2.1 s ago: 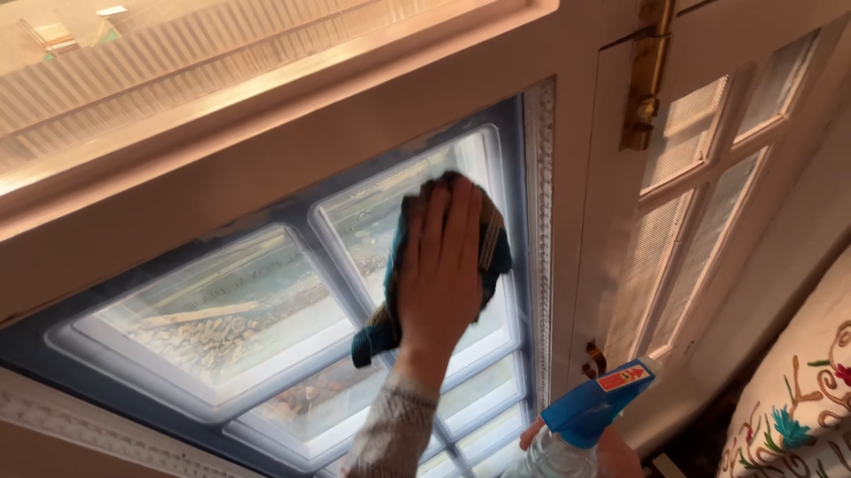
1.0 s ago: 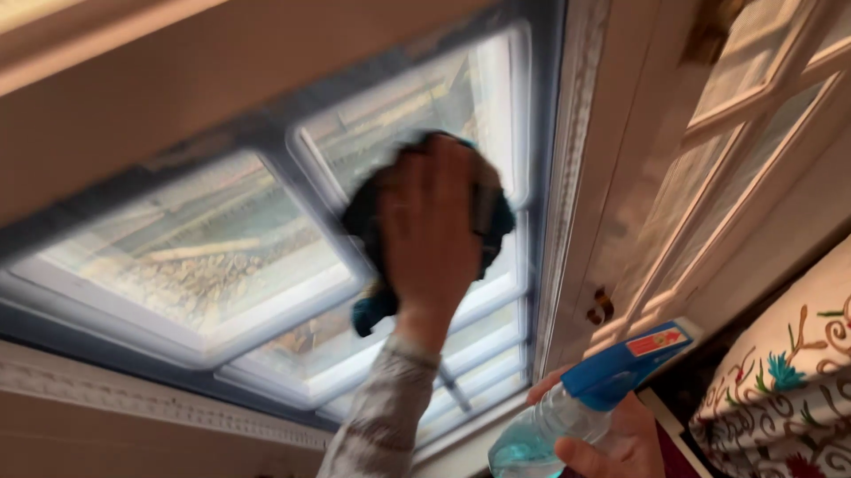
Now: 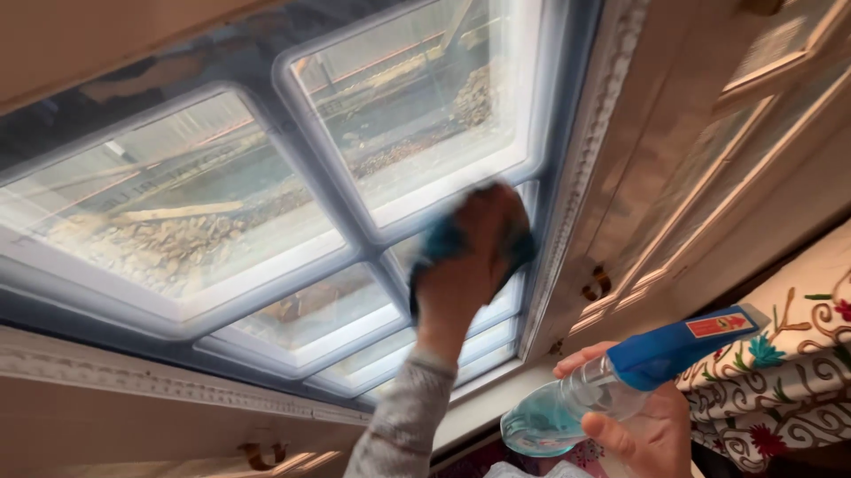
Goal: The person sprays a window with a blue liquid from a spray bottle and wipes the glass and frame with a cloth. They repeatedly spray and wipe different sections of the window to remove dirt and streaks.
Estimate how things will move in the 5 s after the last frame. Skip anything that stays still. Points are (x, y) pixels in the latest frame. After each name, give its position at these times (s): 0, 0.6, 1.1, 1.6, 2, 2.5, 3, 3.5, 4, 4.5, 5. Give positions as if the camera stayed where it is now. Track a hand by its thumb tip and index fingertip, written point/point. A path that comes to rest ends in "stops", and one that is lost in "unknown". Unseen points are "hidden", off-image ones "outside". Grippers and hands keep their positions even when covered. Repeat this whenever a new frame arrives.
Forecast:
teal striped cloth: (472, 246) (369, 268) (424, 291) (400, 287) (398, 289) (397, 289) (399, 286) (402, 286) (408, 305) (478, 291) (435, 323)
clear spray bottle with blue head: (614, 376) (589, 381) (568, 382) (594, 370) (591, 368) (587, 369) (582, 370) (589, 370) (591, 372) (598, 372) (587, 381)
left hand: (508, 252)/(494, 201) (396, 278)/(360, 218) (440, 285)/(435, 260) (446, 260)/(399, 260) (436, 264)/(397, 263) (442, 260)/(396, 261) (452, 254)/(396, 255) (448, 259)/(398, 254) (442, 299)/(417, 279) (472, 298)/(472, 267) (455, 313)/(453, 302)
right hand: (587, 415)/(583, 364) (565, 421)/(557, 370) (542, 423)/(536, 377) (565, 404)/(562, 354) (562, 403)/(559, 355) (558, 404)/(554, 358) (557, 406)/(554, 356) (562, 405)/(558, 360) (567, 412)/(561, 361) (576, 412)/(567, 365) (584, 433)/(615, 342)

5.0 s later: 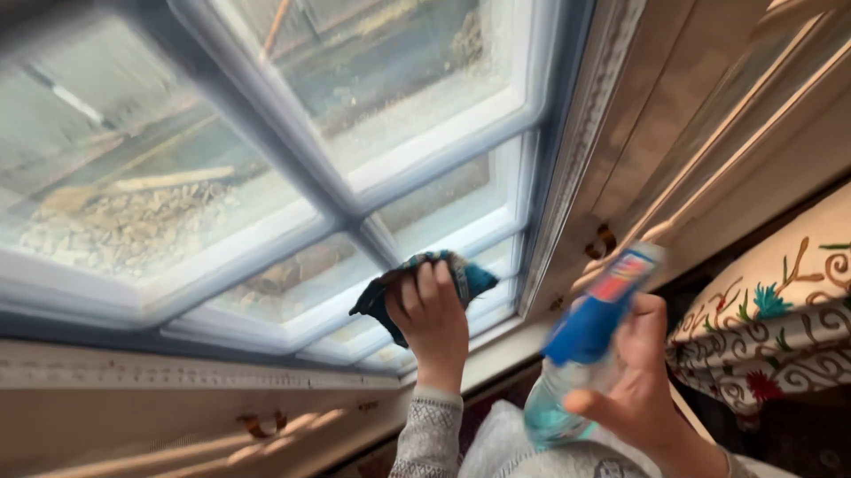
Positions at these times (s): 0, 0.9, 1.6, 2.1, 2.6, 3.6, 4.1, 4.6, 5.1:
teal striped cloth: (423, 288) (397, 356) (457, 319) (486, 306) (491, 300) (493, 291) (496, 288) stops
clear spray bottle with blue head: (582, 348) (489, 317) (496, 270) (493, 268) (493, 262) stops
left hand: (444, 277)/(442, 266) (392, 355)/(376, 331) (471, 314)/(429, 248) (497, 287)/(455, 228) (502, 279)/(447, 217) (503, 276)/(451, 216) (507, 270)/(456, 210) (505, 272)/(453, 214) (505, 275)/(452, 218)
right hand: (579, 401)/(613, 307) (486, 342)/(458, 274) (492, 292)/(476, 246) (485, 292)/(477, 262) (493, 287)/(483, 249) (487, 289)/(478, 261) (484, 285)/(476, 265) (486, 281)/(468, 260) (491, 286)/(476, 259)

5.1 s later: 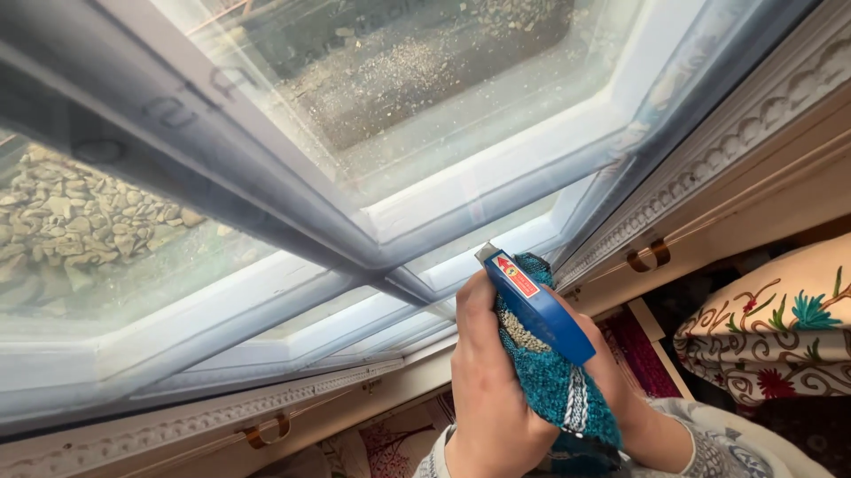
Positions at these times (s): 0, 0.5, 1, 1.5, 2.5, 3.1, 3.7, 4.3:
teal striped cloth: (555, 378) (551, 374) (537, 379) (539, 387) (511, 404) (507, 400) (500, 391) (495, 389)
clear spray bottle with blue head: (544, 316) (537, 313) (524, 316) (527, 330) (507, 339) (503, 343) (496, 344) (492, 340)
left hand: (561, 352)/(493, 266) (559, 355)/(489, 271) (546, 356)/(472, 271) (552, 362)/(478, 274) (531, 378)/(448, 291) (521, 374)/(445, 286) (507, 368)/(445, 286) (495, 353)/(442, 281)
right hand: (530, 339)/(510, 297) (526, 330)/(506, 296) (509, 348)/(505, 288) (511, 352)/(489, 292) (493, 351)/(485, 309) (513, 337)/(483, 303) (483, 356)/(469, 302) (478, 354)/(462, 298)

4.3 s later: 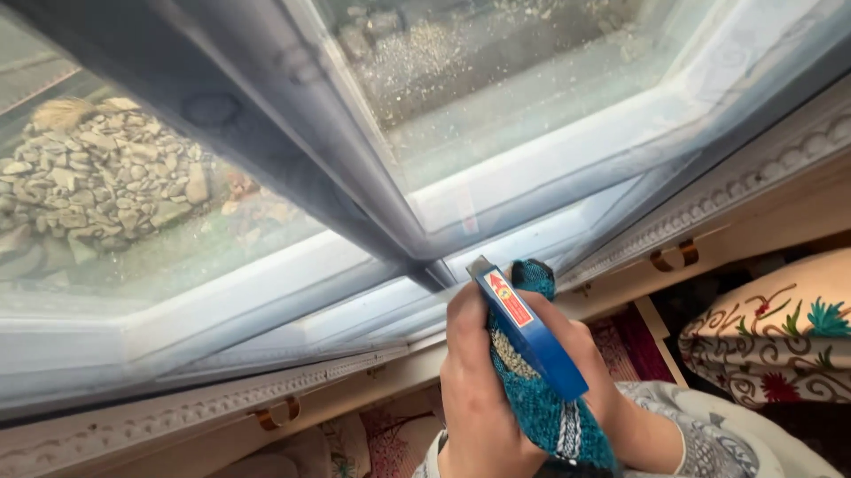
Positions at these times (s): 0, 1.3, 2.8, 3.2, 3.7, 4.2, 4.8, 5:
teal striped cloth: (543, 396) (501, 431) (499, 439) (507, 423) (499, 434) (511, 426) (512, 422) (516, 421)
clear spray bottle with blue head: (535, 343) (488, 369) (493, 377) (503, 372) (495, 384) (507, 372) (505, 374) (506, 366)
left hand: (542, 358)/(484, 279) (505, 399)/(430, 317) (501, 400)/(439, 314) (507, 394)/(453, 307) (480, 337)/(455, 306) (500, 376)/(463, 301) (501, 371)/(477, 308) (517, 381)/(460, 305)
right hand: (517, 356)/(496, 296) (468, 393)/(463, 325) (477, 398)/(464, 328) (497, 360)/(474, 330) (484, 385)/(462, 336) (493, 368)/(475, 327) (493, 381)/(465, 334) (496, 382)/(477, 322)

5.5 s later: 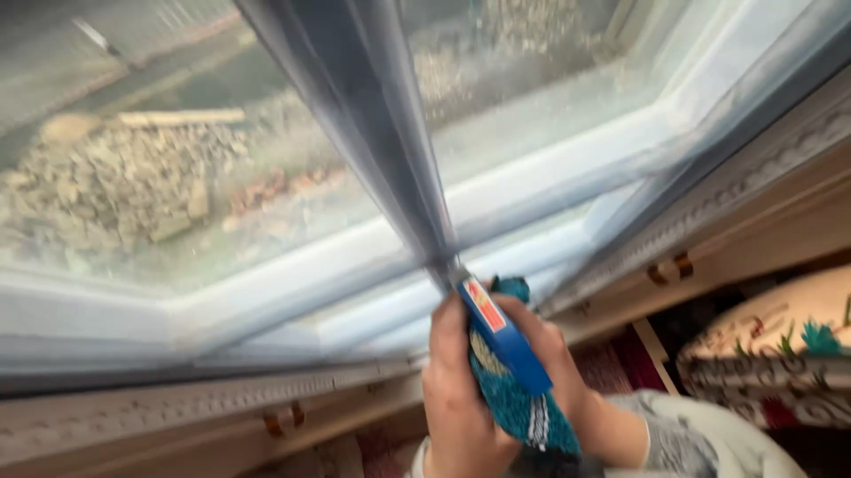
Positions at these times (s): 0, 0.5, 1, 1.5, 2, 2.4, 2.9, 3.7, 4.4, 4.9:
teal striped cloth: (519, 396) (586, 360) (575, 343) (585, 344) (590, 345) (596, 350) (590, 330) (478, 383) (498, 394) (460, 407)
clear spray bottle with blue head: (507, 344) (573, 304) (562, 299) (564, 302) (571, 295) (577, 297) (566, 274) (691, 372) (714, 375) (609, 389)
left hand: (528, 367)/(463, 286) (600, 332)/(549, 246) (586, 321)/(529, 242) (590, 321)/(537, 247) (592, 320)/(548, 248) (604, 318)/(548, 245) (589, 298)/(545, 222) (447, 346)/(402, 320) (435, 407)/(410, 350) (380, 418)/(434, 411)
right hand: (489, 368)/(481, 306) (553, 331)/(546, 292) (536, 321)/(526, 274) (569, 322)/(561, 283) (549, 309)/(533, 283) (527, 319)/(518, 284) (538, 332)/(528, 300) (734, 388)/(640, 288) (739, 383)/(656, 314) (617, 441)/(566, 324)

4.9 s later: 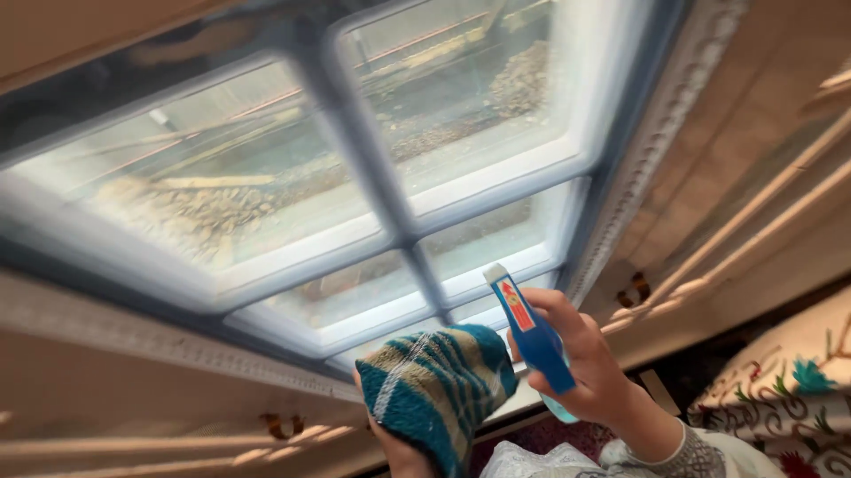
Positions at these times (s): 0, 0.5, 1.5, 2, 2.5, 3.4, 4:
teal striped cloth: (436, 388) (431, 321) (421, 208) (422, 217) (554, 63) (428, 286) (383, 327)
clear spray bottle with blue head: (540, 348) (466, 414) (643, 399) (647, 395) (634, 394) (633, 392) (699, 421)
right hand: (537, 379)/(515, 304) (464, 432)/(437, 361) (644, 429)/(621, 337) (647, 423)/(618, 345) (636, 412)/(606, 359) (642, 434)/(610, 343) (712, 459)/(667, 394)

